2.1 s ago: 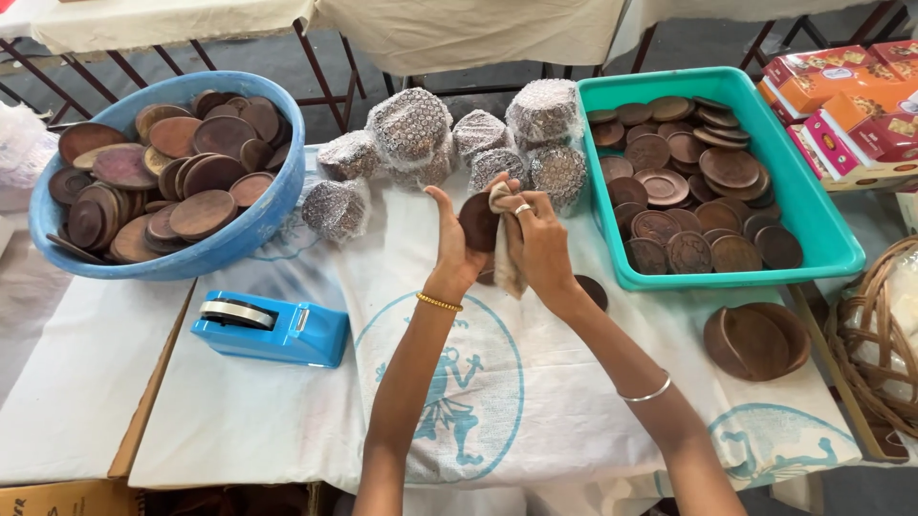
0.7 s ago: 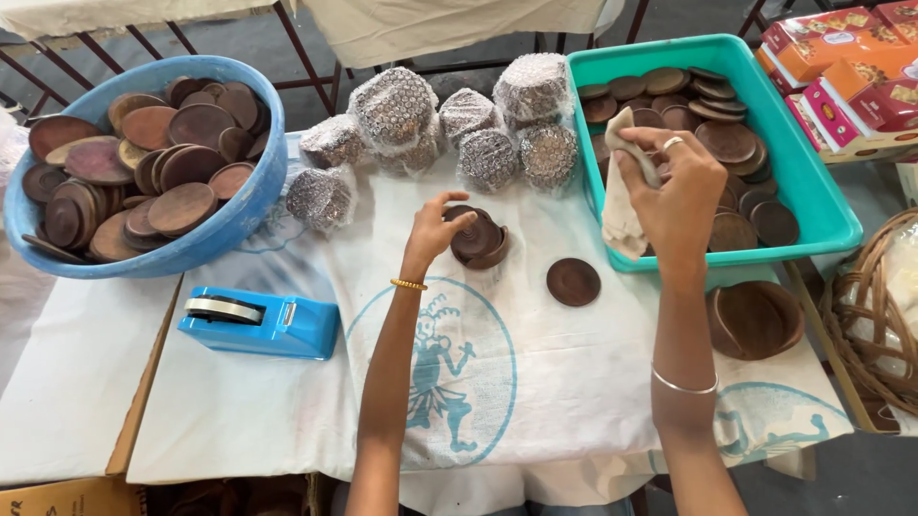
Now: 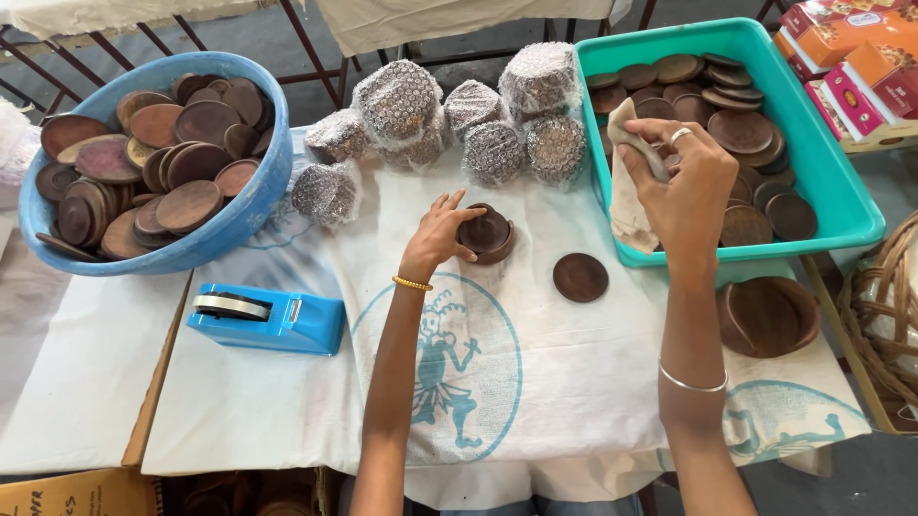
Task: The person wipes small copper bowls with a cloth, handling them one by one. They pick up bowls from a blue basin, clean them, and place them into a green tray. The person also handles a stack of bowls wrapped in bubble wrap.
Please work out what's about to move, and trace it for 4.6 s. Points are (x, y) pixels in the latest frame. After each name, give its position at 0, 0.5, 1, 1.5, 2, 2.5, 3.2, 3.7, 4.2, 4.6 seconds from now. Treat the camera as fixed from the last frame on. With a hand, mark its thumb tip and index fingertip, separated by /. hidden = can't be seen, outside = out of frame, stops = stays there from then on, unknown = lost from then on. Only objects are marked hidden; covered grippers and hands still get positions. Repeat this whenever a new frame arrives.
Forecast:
beige wiping cloth: (630, 179) (628, 177) (601, 151) (496, 161) (500, 182) (491, 213) (496, 187) (491, 171) (478, 199) (483, 194)
small dark brown round dish: (486, 229) (467, 213) stops
small dark brown round dish: (581, 277) (581, 277) (537, 196) (503, 197) (485, 203) (468, 246) (470, 233) (483, 203) (499, 194) (512, 199)
left hand: (468, 266)/(483, 211) (572, 285)/(582, 237) (535, 206)/(543, 171) (474, 175)/(521, 151) (486, 212)/(483, 167) (497, 233)/(472, 186) (502, 243)/(481, 185) (460, 196)/(491, 171) (439, 205)/(503, 164) (460, 211)/(511, 174)
right hand: (621, 147)/(633, 125) (621, 146)/(633, 124) (593, 148)/(604, 126) (506, 188)/(499, 165) (512, 223)/(504, 190) (505, 242)/(498, 222) (512, 232)/(506, 196) (511, 214)/(494, 179) (500, 244)/(479, 218) (503, 232)/(486, 206)

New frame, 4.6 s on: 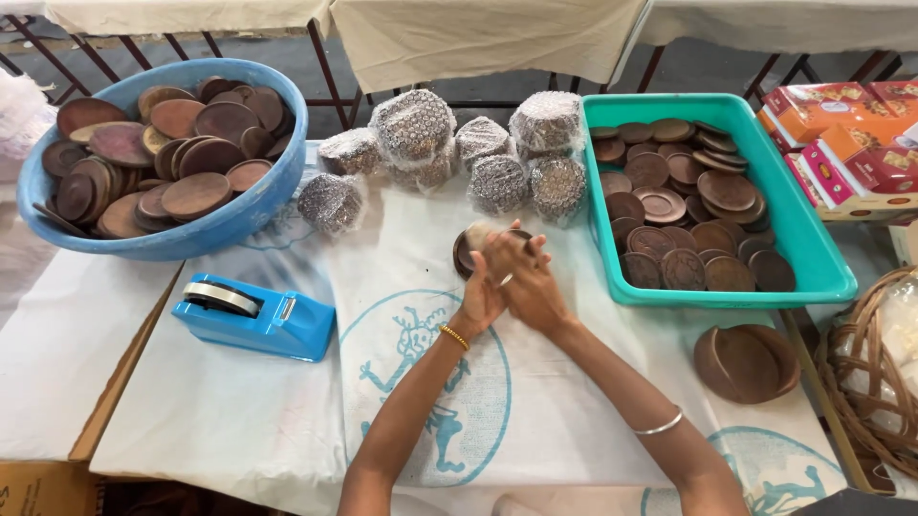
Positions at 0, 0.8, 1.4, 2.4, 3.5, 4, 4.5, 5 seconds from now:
beige wiping cloth: (485, 238) (516, 254) (526, 247) (526, 246) (503, 246) (506, 262) (513, 248) (535, 243)
small dark brown round dish: (516, 245) (515, 264) (516, 264) (521, 257) (504, 258) (505, 251) (507, 258) (513, 250)
left hand: (463, 251)/(512, 223) (523, 266)/(524, 271) (507, 253)/(531, 248) (515, 257)/(511, 248) (494, 253)/(488, 213) (474, 243)/(506, 218) (474, 240)/(521, 224) (481, 236)/(513, 212)
right hand: (500, 275)/(487, 249) (512, 265)/(505, 235) (538, 245)/(534, 223) (540, 260)/(540, 240) (514, 275)/(509, 252) (498, 279)/(497, 270) (513, 258)/(510, 248) (523, 252)/(522, 241)

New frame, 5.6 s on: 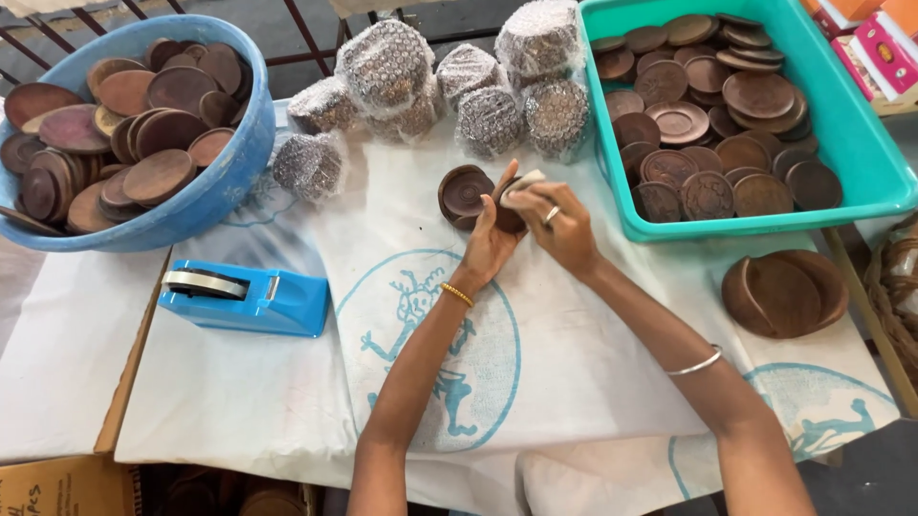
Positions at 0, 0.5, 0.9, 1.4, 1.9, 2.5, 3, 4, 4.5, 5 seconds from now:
beige wiping cloth: (526, 186) (518, 223) (536, 191) (524, 233) (532, 203) (541, 223) (541, 207) (534, 220) (527, 214) (541, 208)
left hand: (479, 194)/(513, 165) (483, 192)/(518, 166) (480, 190)/(511, 163) (474, 191)/(505, 163) (488, 193)/(518, 167) (479, 193)/(507, 160) (488, 191)/(518, 167) (481, 190)/(512, 162) (494, 194)/(527, 170) (494, 180)/(509, 153)
right hand: (519, 208)/(516, 197) (509, 223)/(509, 206) (520, 206)/(519, 191) (512, 233)/(504, 221) (520, 204)/(519, 191) (525, 211)/(528, 194) (531, 192)/(536, 175) (521, 214)/(522, 197) (521, 203)/(523, 187) (541, 183)/(548, 174)

